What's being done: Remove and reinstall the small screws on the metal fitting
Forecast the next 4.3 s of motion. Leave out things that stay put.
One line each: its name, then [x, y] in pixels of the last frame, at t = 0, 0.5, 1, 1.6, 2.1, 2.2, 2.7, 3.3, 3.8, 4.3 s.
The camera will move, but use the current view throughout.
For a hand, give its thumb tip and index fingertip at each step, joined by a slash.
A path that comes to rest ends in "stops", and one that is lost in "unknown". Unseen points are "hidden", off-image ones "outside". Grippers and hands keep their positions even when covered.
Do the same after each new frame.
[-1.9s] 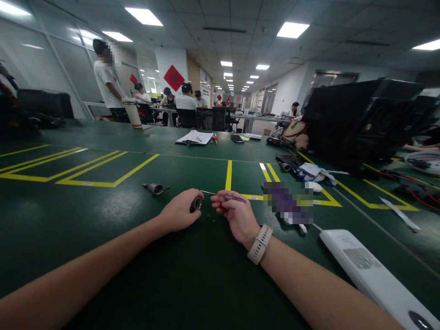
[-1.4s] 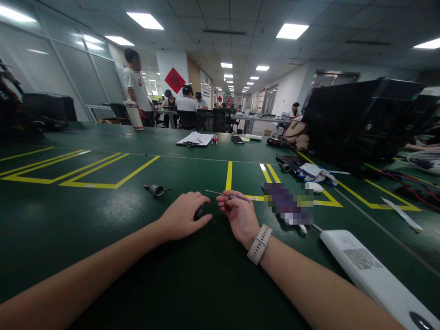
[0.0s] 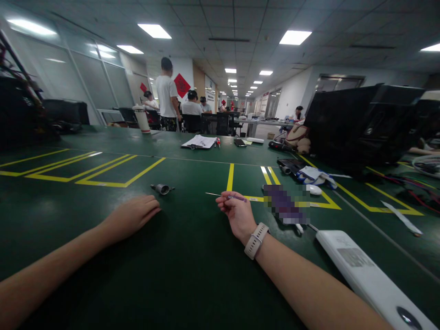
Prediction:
cylindrical metal fitting: hidden [142, 208] [143, 211] [176, 227] [211, 245] [219, 249] [208, 236] [193, 211] [199, 221] [202, 223]
purple-handled screwdriver: [229, 196] [229, 196] [228, 197] [236, 203] [242, 214] [243, 215] [244, 213] [238, 221] stops
left hand: [159, 209]/[158, 214] [156, 207]/[156, 200] [155, 209]/[153, 212] [215, 236]/[213, 241] [231, 263]/[234, 242] [225, 263]/[232, 239] [205, 243]/[214, 234] [202, 222]/[203, 205] [205, 224]/[209, 212] [205, 225]/[209, 214]
right hand: [225, 204]/[223, 194] [224, 204]/[223, 194] [224, 204]/[223, 195] [233, 212]/[231, 202] [236, 213]/[236, 211] [236, 213]/[236, 212] [234, 214]/[236, 223] [234, 217]/[233, 222] [235, 219]/[233, 222] [237, 218]/[237, 223]

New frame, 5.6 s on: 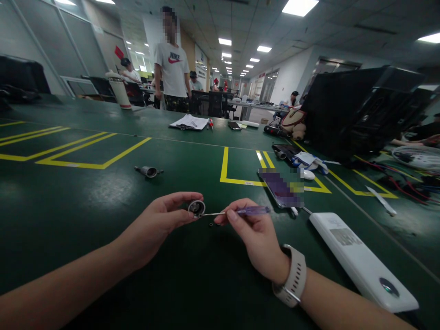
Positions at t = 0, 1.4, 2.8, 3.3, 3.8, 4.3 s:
purple-handled screwdriver: [237, 212] [233, 220] [233, 220] [227, 234] [221, 246] [238, 212]
right hand: [228, 212]/[226, 213] [220, 221]/[215, 221] [221, 221]/[215, 219] [215, 236]/[204, 228] [211, 247]/[197, 240] [228, 215]/[222, 216]

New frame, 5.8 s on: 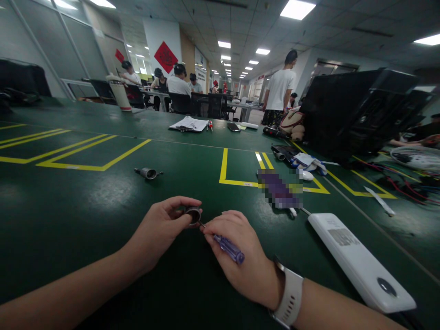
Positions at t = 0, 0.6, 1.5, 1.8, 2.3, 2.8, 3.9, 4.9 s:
purple-handled screwdriver: [220, 241] [219, 245] [241, 207] [240, 206] [239, 203] [235, 209] [240, 204] [250, 209]
small metal nut: [217, 224] [217, 224] [217, 224] [217, 224] [212, 215] [198, 214] [208, 212] [222, 216]
right hand: [212, 242]/[201, 239] [214, 247]/[200, 243] [234, 201]/[234, 205] [232, 202]/[231, 210] [239, 195]/[236, 202] [229, 208]/[227, 209] [233, 200]/[234, 202] [238, 209]/[239, 211]

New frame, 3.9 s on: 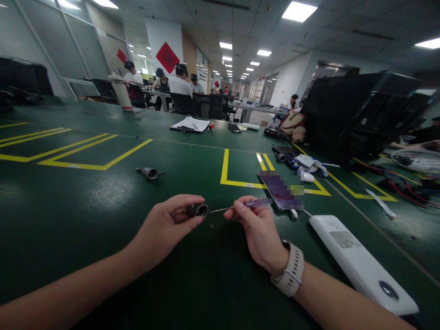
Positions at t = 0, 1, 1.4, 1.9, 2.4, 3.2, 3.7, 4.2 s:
cylindrical metal fitting: [199, 211] [200, 212] [200, 214] [199, 212] [203, 219] [201, 220] [200, 221] [195, 206]
purple-handled screwdriver: [242, 205] [252, 210] [248, 214] [242, 241] [231, 246] [228, 255] [226, 261] [243, 222]
small metal nut: [210, 213] [224, 217] [226, 218] [212, 211] hidden hidden hidden hidden
right hand: [235, 200]/[236, 203] [240, 210]/[241, 212] [237, 215]/[235, 218] [228, 232]/[223, 234] [221, 240]/[212, 241] [216, 245]/[209, 244] [215, 247]/[207, 249] [228, 225]/[227, 227]

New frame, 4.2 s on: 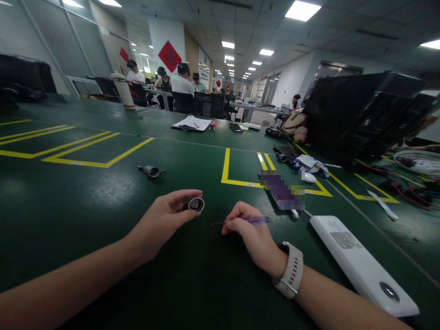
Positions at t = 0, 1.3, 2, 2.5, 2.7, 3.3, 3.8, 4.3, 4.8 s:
cylindrical metal fitting: [196, 204] [207, 217] [203, 220] [195, 202] [197, 201] [198, 179] [204, 190] [205, 194] [204, 190]
purple-handled screwdriver: [244, 221] [236, 246] [231, 252] [244, 215] [241, 212] [239, 191] [232, 202] [231, 199] [230, 196]
left hand: [202, 210]/[203, 194] [210, 218]/[214, 205] [205, 218]/[209, 213] [200, 212]/[203, 192] [200, 210]/[203, 192] [210, 183]/[203, 182] [212, 193]/[206, 193] stops
right hand: [228, 223]/[228, 225] [222, 236]/[216, 239] [218, 242]/[212, 244] [225, 210]/[228, 210] [225, 211]/[226, 208] [231, 186]/[226, 186] [221, 197]/[217, 196] [223, 194]/[218, 199] [222, 193]/[217, 197]

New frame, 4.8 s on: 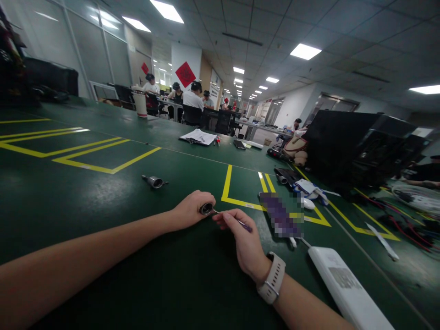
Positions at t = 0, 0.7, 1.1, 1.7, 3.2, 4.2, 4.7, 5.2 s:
purple-handled screwdriver: [232, 219] [233, 218] [233, 222] [232, 223] [233, 223] [233, 227] [228, 228] [229, 228]
right hand: [224, 214]/[219, 218] [227, 213]/[221, 217] [224, 217]/[218, 220] [224, 217]/[218, 222] [227, 215]/[222, 222] [224, 219]/[219, 228] [219, 223]/[211, 222] [220, 221]/[213, 223]

